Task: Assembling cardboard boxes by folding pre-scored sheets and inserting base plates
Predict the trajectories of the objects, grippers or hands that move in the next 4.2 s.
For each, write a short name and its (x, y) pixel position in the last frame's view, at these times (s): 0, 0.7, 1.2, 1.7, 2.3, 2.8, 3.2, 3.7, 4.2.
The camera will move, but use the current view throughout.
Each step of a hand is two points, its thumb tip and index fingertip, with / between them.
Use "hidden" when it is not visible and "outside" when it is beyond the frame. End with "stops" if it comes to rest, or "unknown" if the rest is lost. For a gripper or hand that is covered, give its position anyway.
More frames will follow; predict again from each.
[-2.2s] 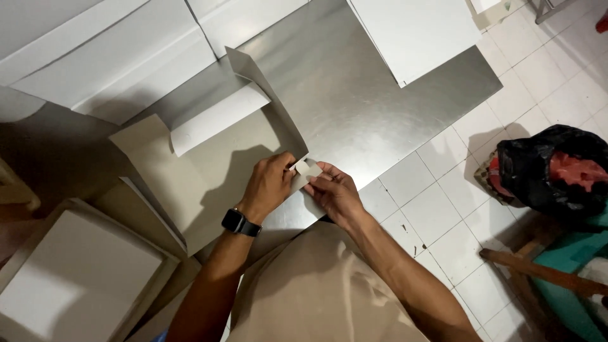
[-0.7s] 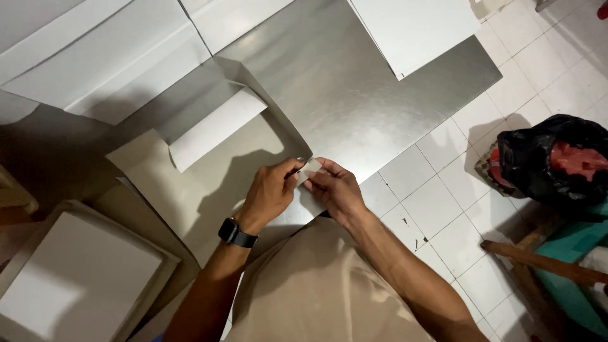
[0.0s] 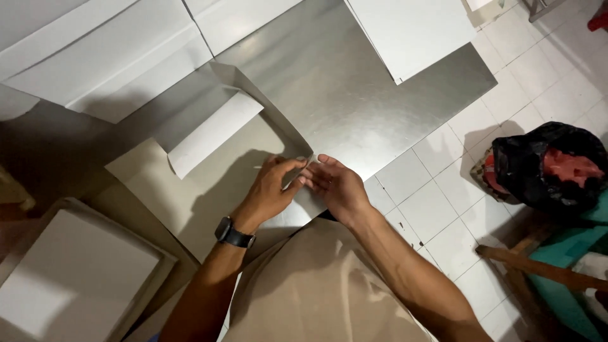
folding cardboard box: (223, 175) (217, 174) (218, 164) (229, 159) (232, 144) (240, 144) (242, 142) (248, 133) (250, 126)
left hand: (302, 178)/(304, 166) (294, 164)/(296, 147) (245, 248)/(234, 219) (276, 222)/(274, 212) (266, 225)/(269, 219) (262, 228)/(266, 224) (261, 217)/(263, 222) (290, 192)/(285, 188) (282, 192)/(282, 183)
right hand: (320, 164)/(319, 157) (327, 170)/(317, 165) (293, 214)/(291, 210) (288, 211)/(280, 184) (293, 196)/(295, 184) (306, 193)/(301, 182) (304, 196)/(301, 188) (303, 195)/(302, 164) (306, 188)/(313, 158)

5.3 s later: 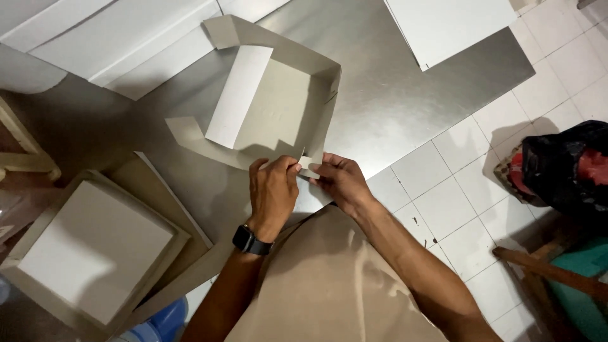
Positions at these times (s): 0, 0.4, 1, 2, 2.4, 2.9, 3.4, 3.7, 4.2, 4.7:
folding cardboard box: (269, 109) (270, 110) (273, 110) (256, 110) (263, 106) (278, 100) (298, 101) (317, 99) (316, 99) (310, 103)
left hand: (297, 167)/(297, 164) (294, 169)/(296, 164) (297, 167)/(298, 163) (303, 176)/(307, 169) (295, 167)/(296, 165) (310, 178)/(313, 158) (267, 192)/(267, 162) (288, 187)/(294, 163) (327, 133)/(334, 116) (309, 153)/(309, 150)
right hand: (310, 167)/(309, 159) (304, 168)/(306, 159) (310, 169)/(312, 161) (318, 157)/(312, 151) (328, 157)/(307, 149) (344, 156)/(336, 147) (348, 167)/(342, 166) (379, 152)/(376, 145) (348, 185)/(369, 164) (379, 155)/(383, 156)

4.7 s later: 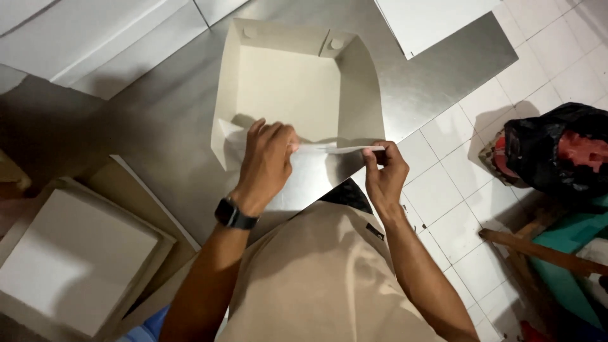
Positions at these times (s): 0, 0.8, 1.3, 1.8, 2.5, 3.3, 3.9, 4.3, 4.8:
folding cardboard box: (293, 97) (280, 110) (267, 114) (256, 111) (253, 116) (253, 114) (252, 121) (255, 124) (254, 147)
left hand: (294, 150)/(294, 147) (305, 180)/(308, 183) (320, 156)/(313, 126) (321, 134)/(321, 144) (320, 140)/(323, 147) (315, 138)/(318, 147) (313, 149)/(329, 141) (319, 152)/(329, 148) (325, 164)/(333, 154)
right hand: (366, 148)/(370, 149) (336, 157)/(337, 152) (349, 163)/(353, 163) (334, 168)/(340, 158) (337, 154)/(343, 146) (336, 151)/(343, 143) (336, 151)/(341, 143) (337, 153)/(341, 145) (341, 154)/(350, 152)

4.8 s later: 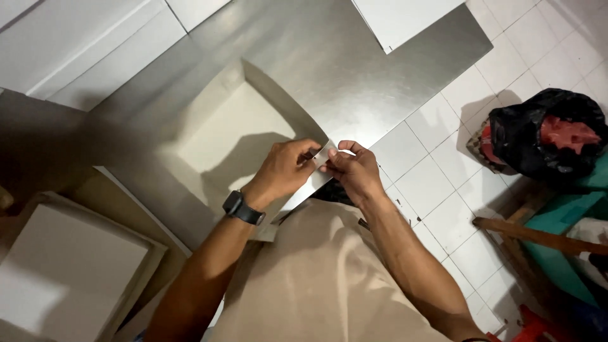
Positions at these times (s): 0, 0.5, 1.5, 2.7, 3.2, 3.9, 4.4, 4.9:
folding cardboard box: (242, 147) (240, 158) (227, 135) (232, 112) (252, 103) (252, 102) (242, 107) (243, 102)
left hand: (314, 160)/(321, 150) (312, 161)/(319, 152) (300, 118)/(292, 103) (275, 191)/(271, 200) (256, 197)/(257, 201) (235, 197)/(239, 204) (264, 165)/(267, 163) (283, 169)/(285, 163)
right hand: (330, 150)/(339, 147) (326, 150)/(334, 144) (331, 147)/(326, 132) (317, 144)/(317, 133) (322, 142)/(315, 140) (320, 149)/(310, 147) (303, 162)/(311, 132) (285, 166)/(304, 151)

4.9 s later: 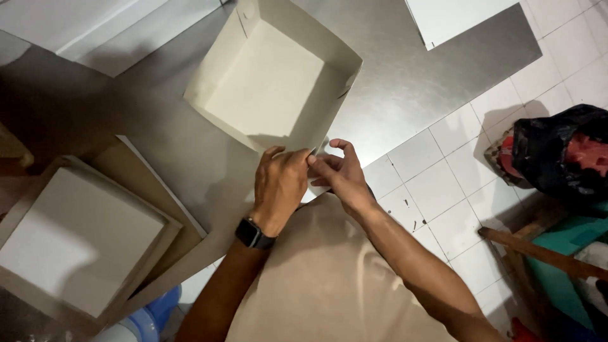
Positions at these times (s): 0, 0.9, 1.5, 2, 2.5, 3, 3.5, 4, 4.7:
folding cardboard box: (273, 85) (279, 84) (275, 85) (275, 86) (275, 89) (273, 89) (271, 82) (265, 104) (234, 109)
left hand: (307, 160)/(309, 154) (295, 162)/(296, 155) (293, 161)/(297, 157) (295, 167)/(302, 160) (300, 171)/(308, 162) (306, 172)/(307, 163) (284, 164)/(289, 167) (279, 165)/(243, 132) (235, 173)/(212, 148)
right hand: (309, 158)/(328, 144) (324, 164)/(328, 148) (320, 163)/(318, 146) (317, 162)/(314, 145) (322, 160)/(330, 147) (325, 155)/(325, 147) (334, 157)/(325, 149) (366, 140)/(371, 128) (338, 125)/(350, 101)

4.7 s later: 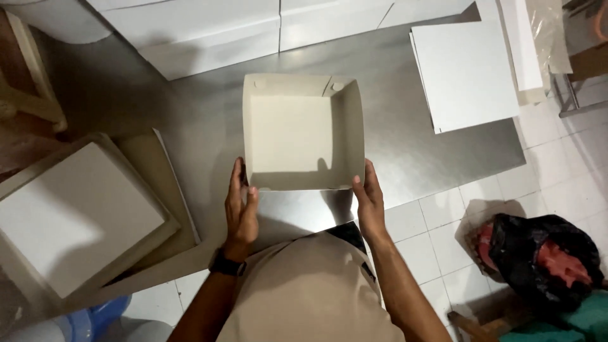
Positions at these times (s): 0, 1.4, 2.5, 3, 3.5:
folding cardboard box: (302, 134) (315, 105) (349, 99) (369, 77) (369, 77)
white square base plate: (465, 76) (481, 69) (514, 71) (377, 93) (404, 94)
left hand: (251, 188)/(235, 161) (256, 184)/(251, 187) (292, 190)/(276, 183) (314, 157)/(313, 145) (408, 145)/(398, 140)
right hand: (353, 171)/(366, 154) (488, 98)/(521, 89) (556, 111)/(565, 102) (421, 113)/(416, 115) (406, 129)/(400, 128)

